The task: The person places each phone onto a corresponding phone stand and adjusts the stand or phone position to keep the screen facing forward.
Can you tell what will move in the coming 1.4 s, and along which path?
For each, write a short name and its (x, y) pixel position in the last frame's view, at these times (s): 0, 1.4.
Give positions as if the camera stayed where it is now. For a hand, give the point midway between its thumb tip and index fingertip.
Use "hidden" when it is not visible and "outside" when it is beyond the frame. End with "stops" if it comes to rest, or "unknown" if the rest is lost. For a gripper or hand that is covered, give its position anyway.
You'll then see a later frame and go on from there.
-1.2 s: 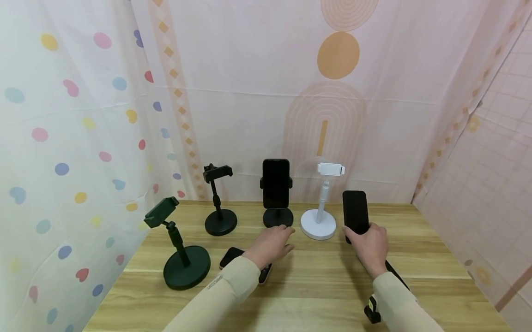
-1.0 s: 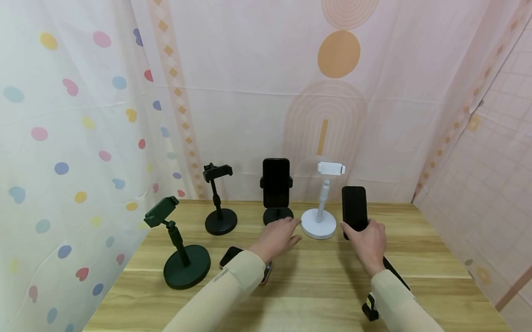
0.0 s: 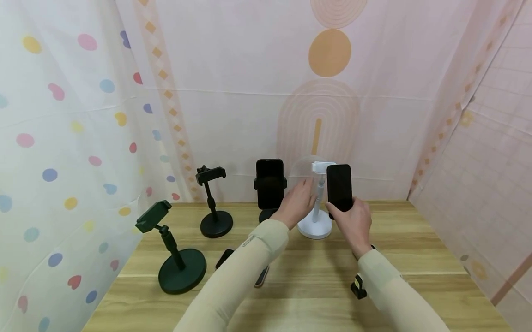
black smartphone: (340, 189) (327, 171)
left hand: (302, 188) (306, 168)
right hand: (324, 201) (311, 183)

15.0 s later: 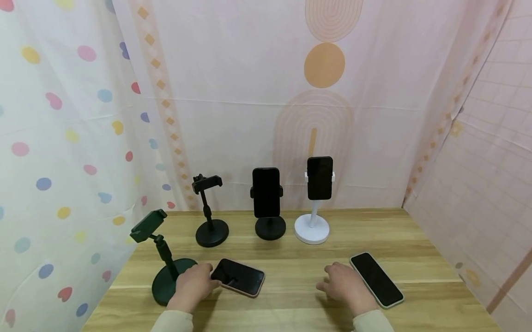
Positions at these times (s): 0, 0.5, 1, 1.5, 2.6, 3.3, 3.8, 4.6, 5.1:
dark green phone stand: (170, 263) (170, 263) (170, 263) (169, 261) (173, 260) (197, 253) (224, 247) (264, 247) (281, 245)
left hand: (206, 276) (179, 282) (163, 274) (163, 261) (164, 260) (188, 252) (215, 245) (256, 243) (272, 239)

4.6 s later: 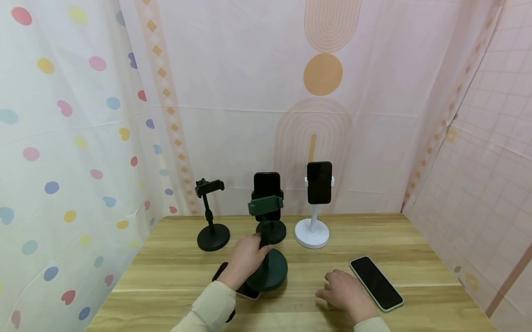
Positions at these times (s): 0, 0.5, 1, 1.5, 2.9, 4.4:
dark green phone stand: (265, 249) (282, 248) (291, 245) (299, 244) stops
left hand: (257, 245) (273, 242) (281, 242) (289, 241) (291, 241) (289, 204)

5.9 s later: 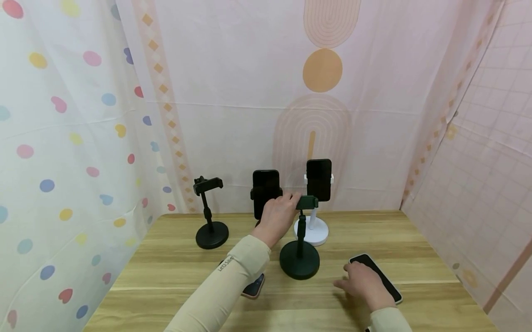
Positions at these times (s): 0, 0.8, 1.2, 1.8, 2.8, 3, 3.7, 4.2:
right hand: (326, 275) (347, 273) (354, 276) (357, 281) (359, 286) stops

